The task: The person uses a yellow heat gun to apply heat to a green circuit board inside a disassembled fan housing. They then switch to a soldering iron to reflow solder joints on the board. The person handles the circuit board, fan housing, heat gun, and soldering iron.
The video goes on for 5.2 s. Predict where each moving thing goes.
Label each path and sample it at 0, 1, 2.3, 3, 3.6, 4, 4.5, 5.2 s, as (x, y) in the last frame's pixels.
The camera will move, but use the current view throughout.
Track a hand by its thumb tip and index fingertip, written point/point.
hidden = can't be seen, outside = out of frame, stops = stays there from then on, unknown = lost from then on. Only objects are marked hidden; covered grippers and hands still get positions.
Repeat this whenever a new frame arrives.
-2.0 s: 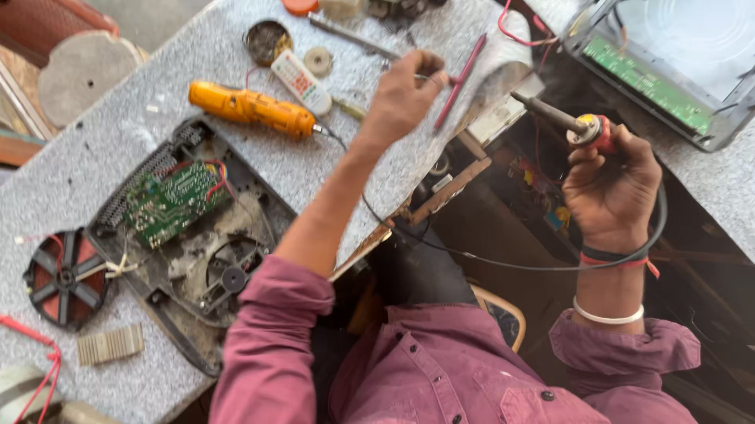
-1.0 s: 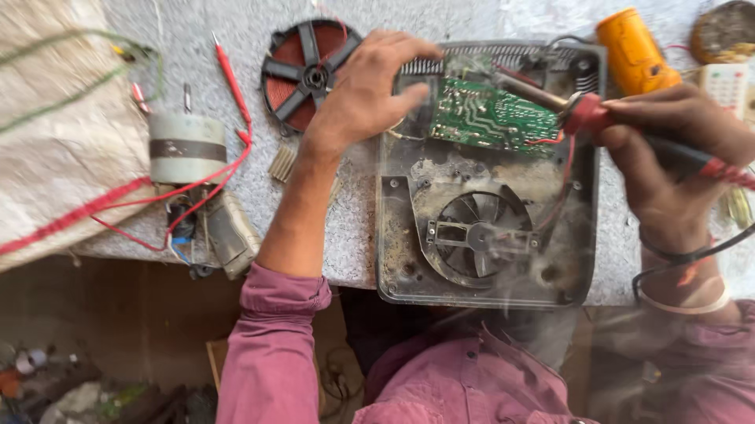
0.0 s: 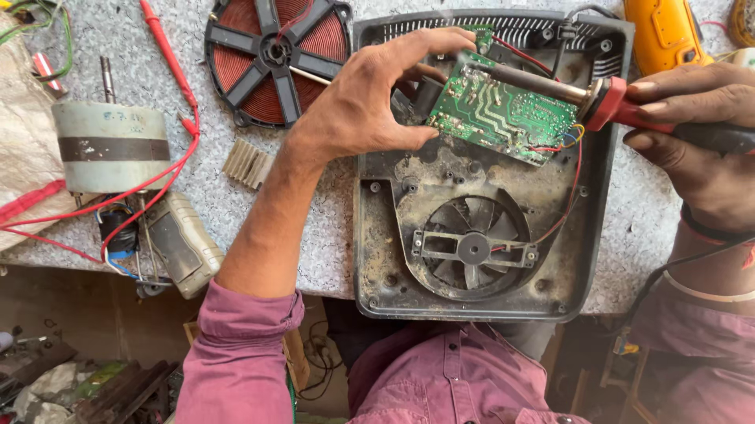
red and black soldering iron: (616, 106) (616, 76) (615, 83) (610, 64) (611, 85) (609, 74) (606, 61) (616, 58)
right hand: (633, 136)/(652, 115) (663, 75)/(654, 77) (672, 93)/(660, 95) (661, 56)/(643, 72) (667, 95)/(657, 90) (660, 74)/(647, 87) (653, 50)/(647, 66) (666, 51)/(651, 63)

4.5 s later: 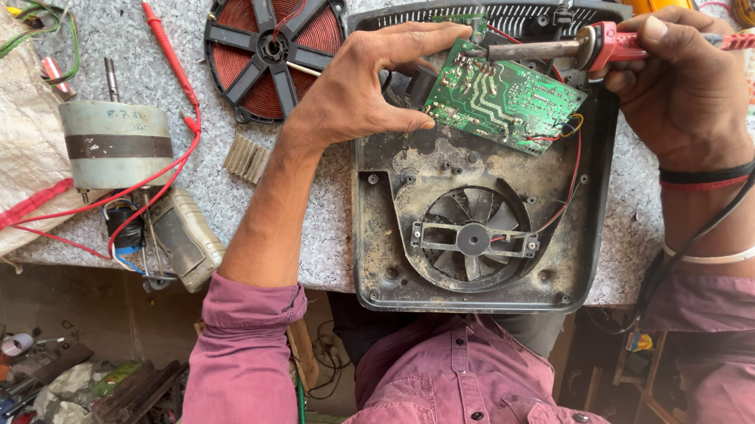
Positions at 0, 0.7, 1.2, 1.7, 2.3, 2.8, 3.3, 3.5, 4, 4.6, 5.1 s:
red and black soldering iron: (608, 47) (617, 43) hidden hidden (611, 46) (610, 55) (598, 63) (601, 50) (597, 41) (603, 44) (600, 62)
large green circuit board: (504, 98) (505, 97) (487, 106) (466, 102) (502, 91) stops
left hand: (429, 124)/(463, 33) (431, 119)/(455, 24) (415, 132)/(432, 6) (403, 130)/(424, 8) (425, 112)/(452, 14) (424, 112)/(452, 17) (427, 123)/(455, 21) (426, 123)/(453, 21) (427, 122)/(457, 27) (429, 117)/(456, 13) (433, 123)/(451, 27)
right hand: (656, 33)/(650, 50) (669, 34)/(653, 46) (686, 65)/(658, 76) unknown

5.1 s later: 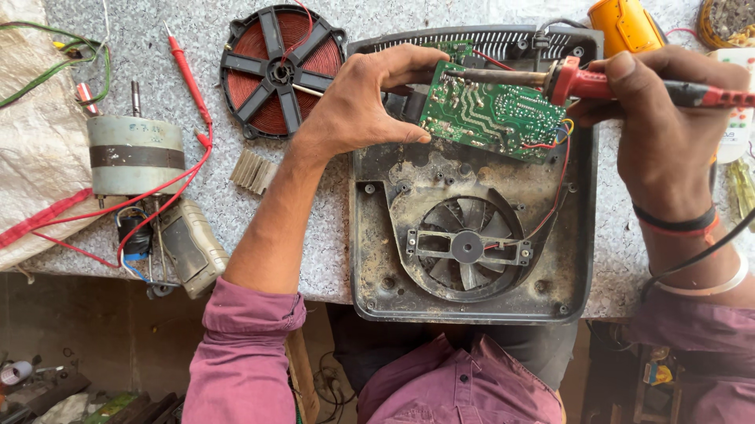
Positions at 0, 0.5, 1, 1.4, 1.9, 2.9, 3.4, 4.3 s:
red and black soldering iron: (578, 84) (576, 67) (578, 66) (586, 63) (583, 78) (588, 72) (590, 71) (590, 84)
large green circuit board: (495, 112) (496, 112) (497, 116) (496, 114) (496, 114) (498, 115) (497, 115) (487, 131)
left hand: (428, 143)/(441, 57) (428, 143)/(442, 55) (426, 144)/(447, 58) (429, 141)/(441, 59) (425, 142)/(439, 59) (428, 143)/(441, 67) (426, 140)/(435, 80) (414, 128)/(441, 97)
right hand: (629, 68)/(603, 85) (620, 50)/(604, 68) (622, 48)/(603, 57) (633, 47)/(618, 58) (618, 80)/(614, 75) (628, 62)/(613, 61) (629, 67)/(620, 68) (633, 80)/(622, 82)

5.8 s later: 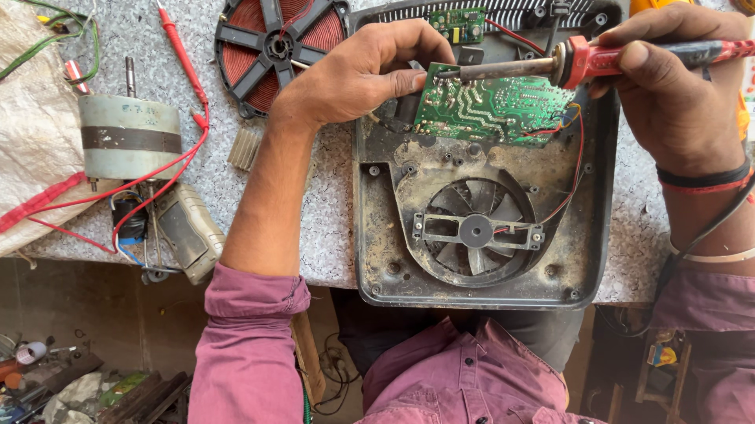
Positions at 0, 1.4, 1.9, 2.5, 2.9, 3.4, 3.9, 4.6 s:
red and black soldering iron: (587, 61) (575, 65) (616, 35) (598, 55) (597, 56) (599, 55) (600, 53) (604, 45)
left hand: (430, 83)/(449, 65) (416, 74)/(441, 64) (420, 67)/(436, 63) (415, 82)/(440, 58) (410, 69)/(439, 53) (416, 75)/(437, 47) (426, 65)/(428, 73) (429, 70)/(437, 63)
right hand: (632, 56)/(621, 57) (617, 54)/(599, 52) (667, 28)/(641, 31) (642, 48)/(631, 53) (641, 47)/(631, 50) (643, 47)/(628, 45) (645, 46)/(631, 45) (653, 38)/(637, 39)

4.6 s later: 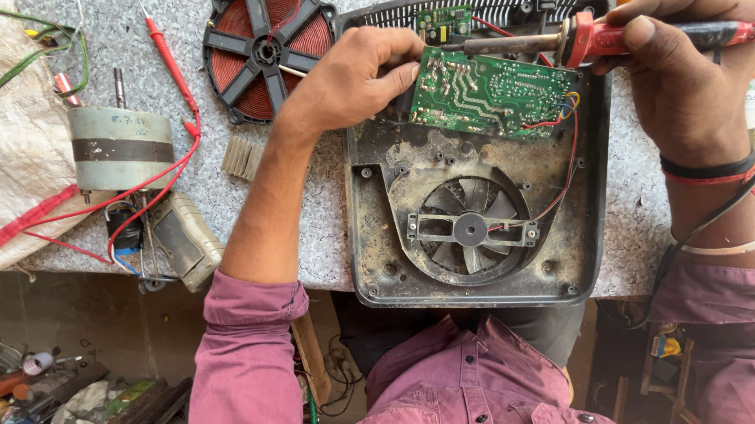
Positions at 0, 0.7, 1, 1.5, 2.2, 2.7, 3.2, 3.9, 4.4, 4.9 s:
red and black soldering iron: (592, 40) (577, 55) (578, 55) (569, 54) (563, 81) (560, 62) (549, 79) (573, 66) (563, 91) (574, 80)
large green circuit board: (493, 94) (494, 101) (494, 98) (491, 104) (488, 105) (486, 107) (486, 109) (486, 99) stops
left hand: (419, 70)/(427, 63) (417, 74)/(452, 60) (412, 74)/(447, 46) (412, 82)/(444, 67) (409, 80)/(440, 62) (403, 85)/(437, 67) (402, 81)/(433, 71) (413, 78)/(433, 60) (415, 79)/(430, 61) (414, 74)/(429, 55)
right hand: (640, 32)/(625, 33) (622, 48)/(608, 48) (621, 50)/(610, 54) (616, 33)/(593, 43) (588, 80)/(588, 69) (603, 40)/(583, 44) (591, 61)/(580, 57) (600, 65)/(598, 61) (579, 111)/(582, 84) (586, 97)/(594, 75)

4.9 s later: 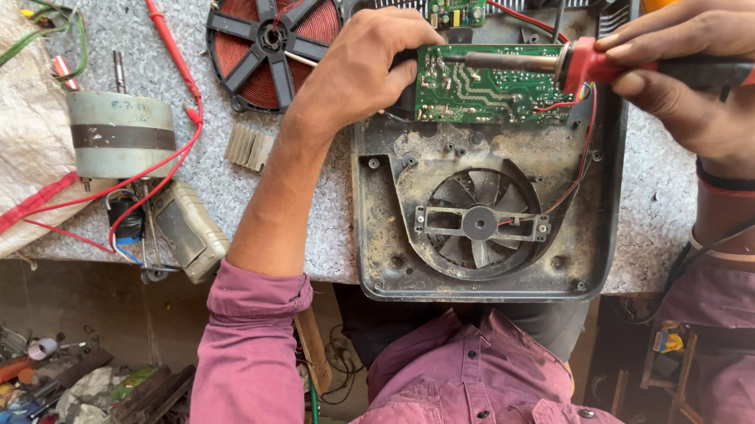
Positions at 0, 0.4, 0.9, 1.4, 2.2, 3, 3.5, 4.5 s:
red and black soldering iron: (592, 66) (575, 84) (573, 91) (574, 83) (573, 85) (582, 82) (584, 76) (575, 90)
right hand: (605, 85)/(613, 61) (592, 106)/(594, 79) (593, 122)/(591, 101) (594, 112)/(596, 94) (588, 113)/(590, 98) (604, 116)/(609, 93) (607, 108)/(612, 86) (597, 122)/(601, 101)

